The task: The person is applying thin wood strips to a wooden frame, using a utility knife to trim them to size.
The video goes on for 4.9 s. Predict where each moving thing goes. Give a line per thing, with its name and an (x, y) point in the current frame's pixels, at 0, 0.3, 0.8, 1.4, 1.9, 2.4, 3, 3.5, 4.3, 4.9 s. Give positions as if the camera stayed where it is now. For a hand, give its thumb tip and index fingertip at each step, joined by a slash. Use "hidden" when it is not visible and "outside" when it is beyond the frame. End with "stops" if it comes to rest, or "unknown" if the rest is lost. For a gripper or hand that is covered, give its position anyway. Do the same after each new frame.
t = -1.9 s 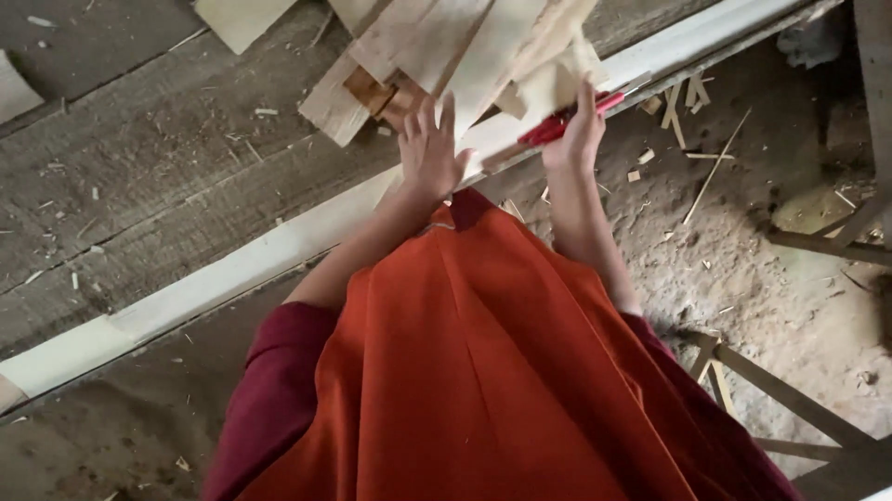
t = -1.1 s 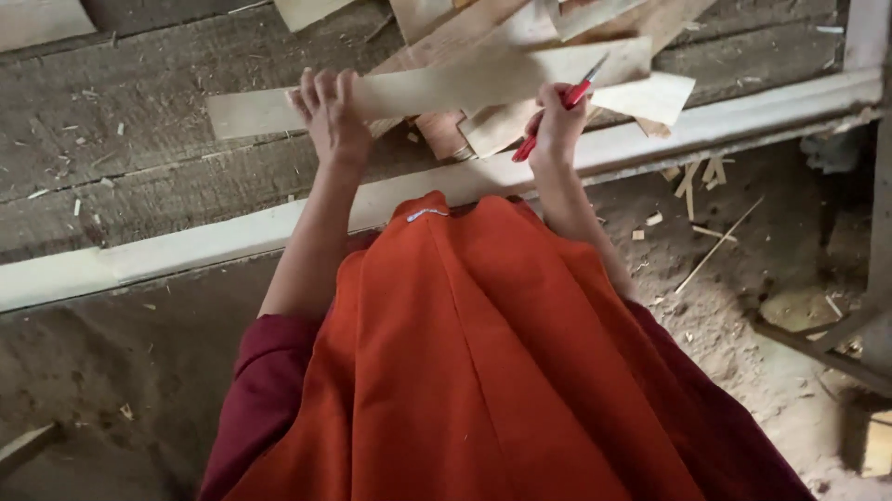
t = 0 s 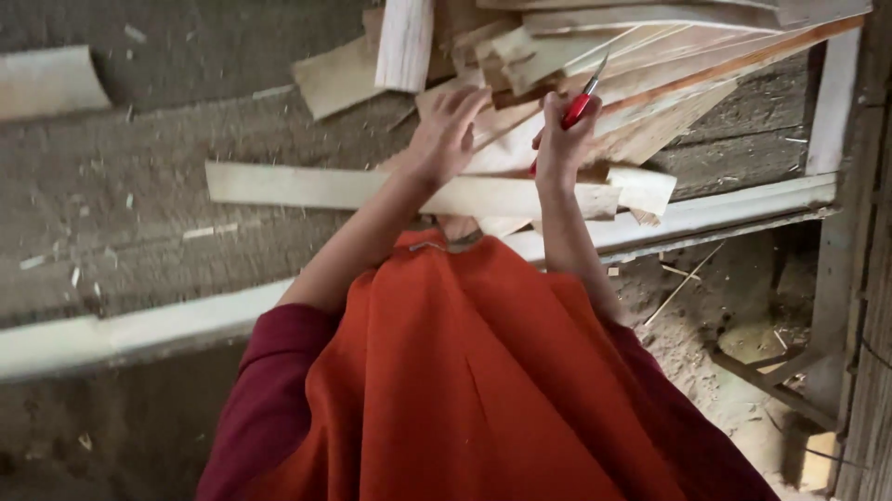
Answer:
red utility knife: (574, 111) (572, 91) (592, 9) (598, 4) (627, 5) outside outside outside (603, 40) (625, 62)
bunch of thin wood strips: (613, 35) (613, 35) outside outside outside outside (596, 4) (586, 4) (564, 7) (555, 10)
left hand: (464, 119)/(489, 90) (468, 63)/outside outside outside (431, 11)/(443, 11) outside outside outside (494, 88)/(519, 23) (519, 86)/(534, 7)
right hand: (554, 93)/(566, 105) (550, 77)/(569, 92) (583, 10)/outside (589, 6)/(602, 2) outside outside outside outside (593, 39)/(602, 42) (615, 55)/(624, 45)

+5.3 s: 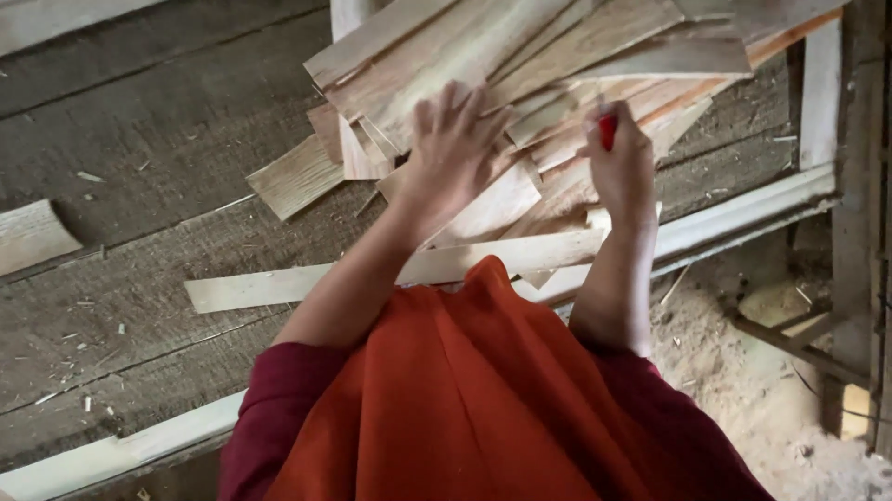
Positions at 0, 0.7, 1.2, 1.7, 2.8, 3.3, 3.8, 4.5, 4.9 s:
red utility knife: (608, 129) (626, 134) (636, 141) (639, 163) (639, 185) (627, 203) (616, 221) (563, 194) (554, 196)
long narrow pale wood strip: (410, 269) (410, 269) (410, 269) (410, 269) (409, 271) (443, 219) (387, 221) (422, 262) (422, 262)
bunch of thin wood strips: (502, 56) (512, 45) (511, 40) (494, 71) (475, 136) (464, 161) (454, 186) (449, 206) (479, 197)
left hand: (490, 154)/(510, 110) (462, 93)/(478, 58) (474, 73)/(481, 52) (472, 121)/(484, 76) (545, 228)/(578, 182) (573, 239)/(609, 218) (478, 235)/(497, 194) (483, 251)/(523, 199) (488, 254)/(519, 201)
right hand: (595, 122)/(594, 121) (606, 125)/(619, 127) (613, 122)/(628, 125) (625, 140)/(638, 143) (615, 177)/(631, 177) unknown

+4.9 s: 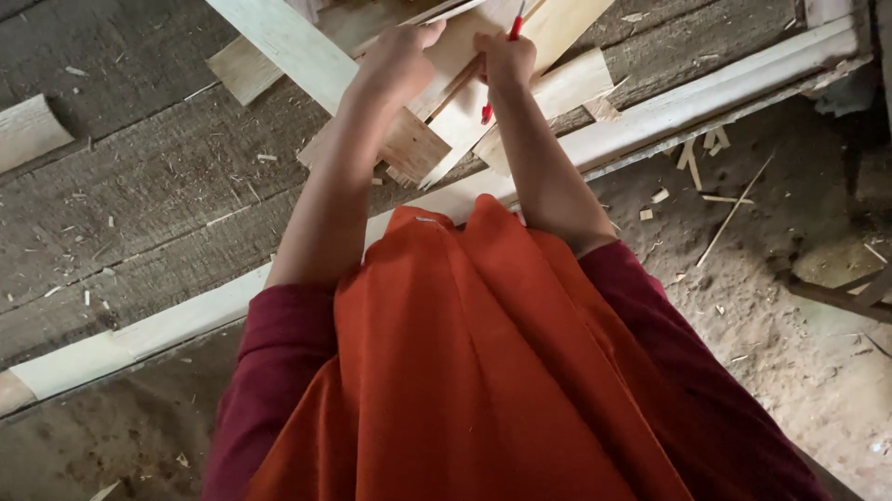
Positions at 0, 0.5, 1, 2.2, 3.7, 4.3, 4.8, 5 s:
red utility knife: (505, 58) (535, 90) (516, 67) (455, 138) (184, 200) (170, 193) (136, 194) (65, 240)
long narrow pale wood strip: (314, 58) (314, 58) (314, 58) (360, 128) (90, 216) (88, 207) (55, 234) outside
bunch of thin wood strips: (390, 14) (435, 22) (385, 26) stops
left hand: (401, 71)/(435, 18) (397, 37)/outside (466, 87)/(474, 12) (341, 96)/(333, 33) (131, 213)/(134, 191) (135, 235)/(131, 223) (96, 248)/(88, 236) (32, 271)/(46, 263)
right hand: (478, 40)/(484, 48) (516, 79)/(526, 85) (512, 11)/(513, 15) (424, 140)/(431, 144) (190, 231)/(161, 178) (191, 212)/(172, 181) (144, 217)/(144, 202) (78, 266)/(81, 247)

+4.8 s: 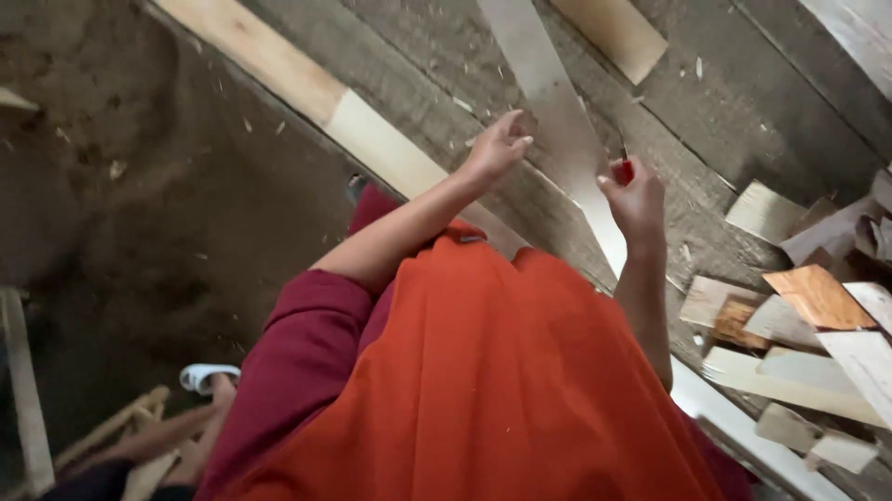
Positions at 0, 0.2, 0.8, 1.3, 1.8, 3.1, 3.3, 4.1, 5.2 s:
red utility knife: (622, 171) (566, 135) (406, 43) (442, 36) outside outside outside outside (249, 20)
long narrow pale wood strip: (560, 118) (509, 87) (376, 2) outside outside outside outside outside outside
left hand: (535, 140)/(529, 117) (488, 91)/(486, 89) (356, 12)/(364, 7) outside outside outside outside outside outside
right hand: (597, 181)/(610, 175) (541, 152)/(555, 144) (387, 55)/(421, 18) (418, 48)/(464, 12) outside outside outside outside outside

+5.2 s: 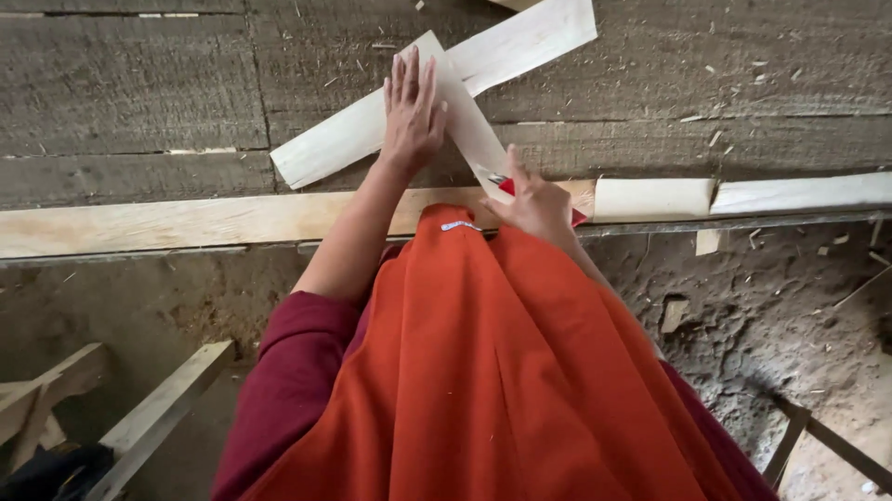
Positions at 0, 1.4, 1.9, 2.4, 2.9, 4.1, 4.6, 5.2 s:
red utility knife: (523, 193) (500, 194) (505, 191) (606, 108) (569, 83) (499, 96) (521, 91) (605, 87)
long narrow pale wood strip: (488, 160) (470, 151) (473, 140) (593, 139) (663, 93) stops
white wood strip with dark notch: (435, 90) (429, 97) (424, 99) (407, 100) (413, 102) stops
left hand: (442, 103)/(428, 56) (451, 122)/(436, 67) (427, 128)/(403, 57) (400, 137)/(424, 60) (441, 130)/(441, 68) (448, 112)/(441, 61) (444, 111)/(448, 57) (458, 114)/(457, 70)
right hand: (480, 199)/(515, 142) (462, 196)/(501, 149) (473, 197)/(511, 149) (564, 110)/(626, 67) (559, 96)/(568, 52) (484, 111)/(494, 77) (510, 105)/(518, 70) (575, 93)/(593, 82)

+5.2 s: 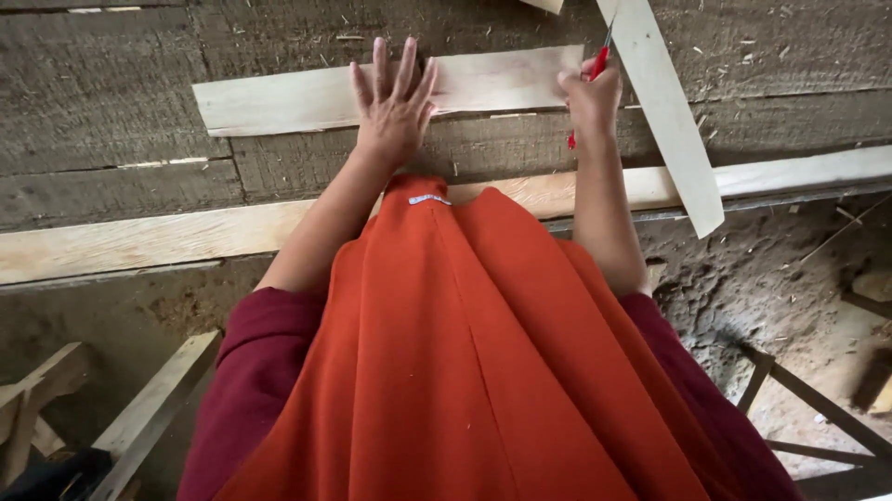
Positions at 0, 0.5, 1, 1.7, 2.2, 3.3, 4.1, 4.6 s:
red utility knife: (595, 72) (606, 53) (640, 30) (533, 102) (516, 143) (509, 188) (501, 195) (524, 142)
long narrow pale wood strip: (661, 95) (661, 95) (632, 72) (513, 106) (479, 113) (500, 136) (493, 143) (488, 148)
white wood strip with dark notch: (390, 92) (393, 96) (389, 92) (439, 81) (446, 76) (468, 90) (463, 91) (461, 93)
left hand: (438, 106)/(435, 57) (445, 114)/(435, 62) (378, 121)/(376, 46) (438, 124)/(431, 78) (425, 111)/(445, 73) (467, 115)/(461, 61) (452, 125)/(459, 58) (450, 126)/(453, 59)
right hand: (563, 79)/(582, 66) (594, 61)/(623, 28) (624, 55)/(654, 17) (503, 119)/(535, 78) (482, 161)/(514, 116) (476, 192)/(505, 138) (461, 196)/(495, 147) (511, 134)/(519, 126)

